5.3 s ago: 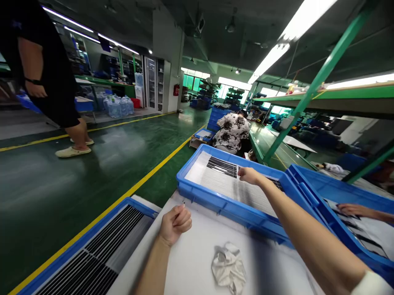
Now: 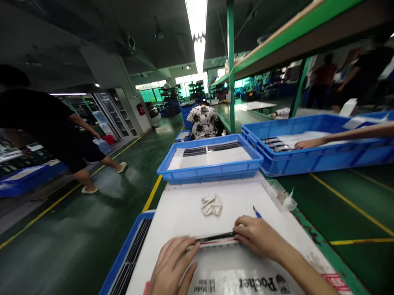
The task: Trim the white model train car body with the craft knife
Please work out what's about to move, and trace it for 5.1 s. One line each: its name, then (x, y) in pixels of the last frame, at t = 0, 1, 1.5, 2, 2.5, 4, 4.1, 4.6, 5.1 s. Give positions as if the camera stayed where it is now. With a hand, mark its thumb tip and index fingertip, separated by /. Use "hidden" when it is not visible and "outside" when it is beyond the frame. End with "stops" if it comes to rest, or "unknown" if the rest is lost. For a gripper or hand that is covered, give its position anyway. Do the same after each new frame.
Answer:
white model train car body with red stripe: (215, 243) (233, 232) (232, 233) (228, 237) (227, 238) (221, 235) (221, 235) (221, 237) (217, 239)
long thin black window strip: (215, 237) (232, 229) (232, 230) (228, 234) (227, 233) (220, 232) (221, 232) (220, 234) (217, 237)
right hand: (234, 234)/(236, 234) (259, 220)/(257, 219) (255, 220)/(253, 216) (251, 224)/(249, 224) (250, 225)/(250, 224) (251, 227)/(250, 226) stops

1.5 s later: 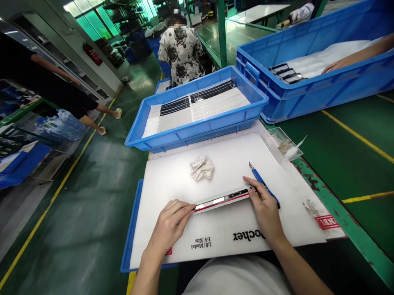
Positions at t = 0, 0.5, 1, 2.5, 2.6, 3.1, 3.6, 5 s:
white model train car body with red stripe: (222, 202) (218, 207) (217, 206) (209, 207) (210, 207) (209, 208) (206, 209) (204, 209)
long thin black window strip: (222, 199) (218, 203) (216, 202) (209, 204) (209, 204) (209, 205) (206, 206) (203, 207)
left hand: (190, 212)/(197, 207) (189, 214)/(195, 208) (190, 210)/(195, 207) (254, 229)/(246, 197) (252, 229)/(243, 196) (245, 228)/(238, 195) (251, 229)/(241, 195) (233, 227)/(226, 201)
right hand: (248, 185)/(245, 178) (243, 190)/(240, 187) (242, 190)/(242, 186) (244, 193)/(242, 190) (244, 192)/(242, 190) (245, 193)/(242, 191) (244, 194)/(243, 191) (243, 196)/(242, 192)

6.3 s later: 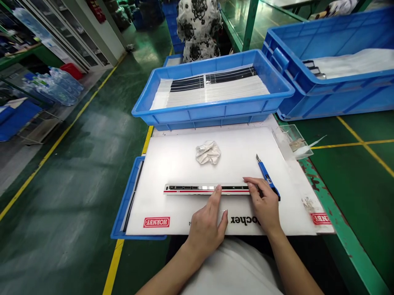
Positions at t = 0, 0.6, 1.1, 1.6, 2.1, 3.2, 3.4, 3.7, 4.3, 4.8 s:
left hand: (222, 211)/(222, 187) (215, 211)/(213, 187) (206, 211)/(205, 189) (202, 210)/(200, 187) (194, 207)/(190, 186) (188, 211)/(180, 190) (188, 212)/(182, 191) (184, 215)/(180, 191) (176, 199)/(175, 185) (175, 194)/(174, 190)
right hand: (247, 182)/(245, 180) (248, 182)/(245, 181) (248, 182)/(246, 181) (248, 184)/(246, 182) (248, 183)/(246, 181) (250, 184)/(252, 180) (249, 184)/(252, 181) (250, 184)/(253, 181) (248, 185)/(251, 181) (246, 189)/(245, 183)

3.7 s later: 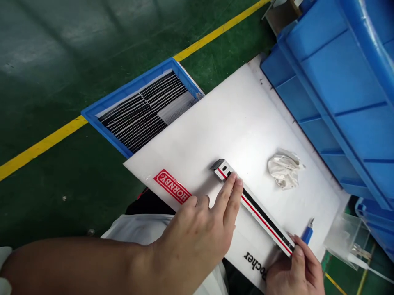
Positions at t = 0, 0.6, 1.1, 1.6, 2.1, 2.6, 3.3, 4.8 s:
white model train car body with red stripe: (254, 208) (260, 215) (262, 220) (264, 219) (266, 226) (267, 219) (264, 220) hidden
long thin black window strip: (256, 206) (259, 211) (264, 215) (271, 219) (270, 223) (248, 194) (282, 214) hidden
left hand: (221, 214)/(238, 183) (232, 193)/(239, 170) (235, 184)/(232, 173) (242, 188)/(237, 178) (231, 185)/(233, 181) (226, 179)/(235, 174) (278, 204)/(281, 197) unknown
right hand: (300, 246)/(299, 241) (301, 247)/(299, 240) (298, 250)/(289, 233) (304, 252)/(297, 239) (305, 254)/(309, 248) (246, 200)/(249, 188) (279, 220)/(275, 221) unknown

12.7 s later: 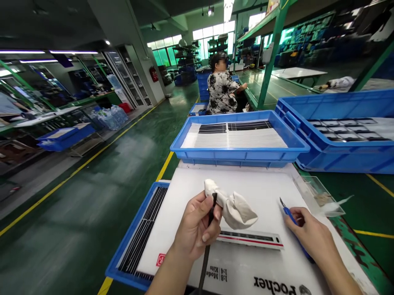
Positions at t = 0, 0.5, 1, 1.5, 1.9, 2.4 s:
long thin black window strip: (206, 254) (206, 267) hidden hidden hidden (241, 226)
crumpled white cloth: (233, 207) (241, 206) hidden hidden hidden (242, 233)
blue craft knife: (294, 225) (307, 224) hidden hidden hidden (331, 255)
left hand: (212, 197)/(215, 209) (205, 186)/(211, 214) unknown
right hand: (285, 212)/(290, 215) (299, 215)/(293, 202) unknown

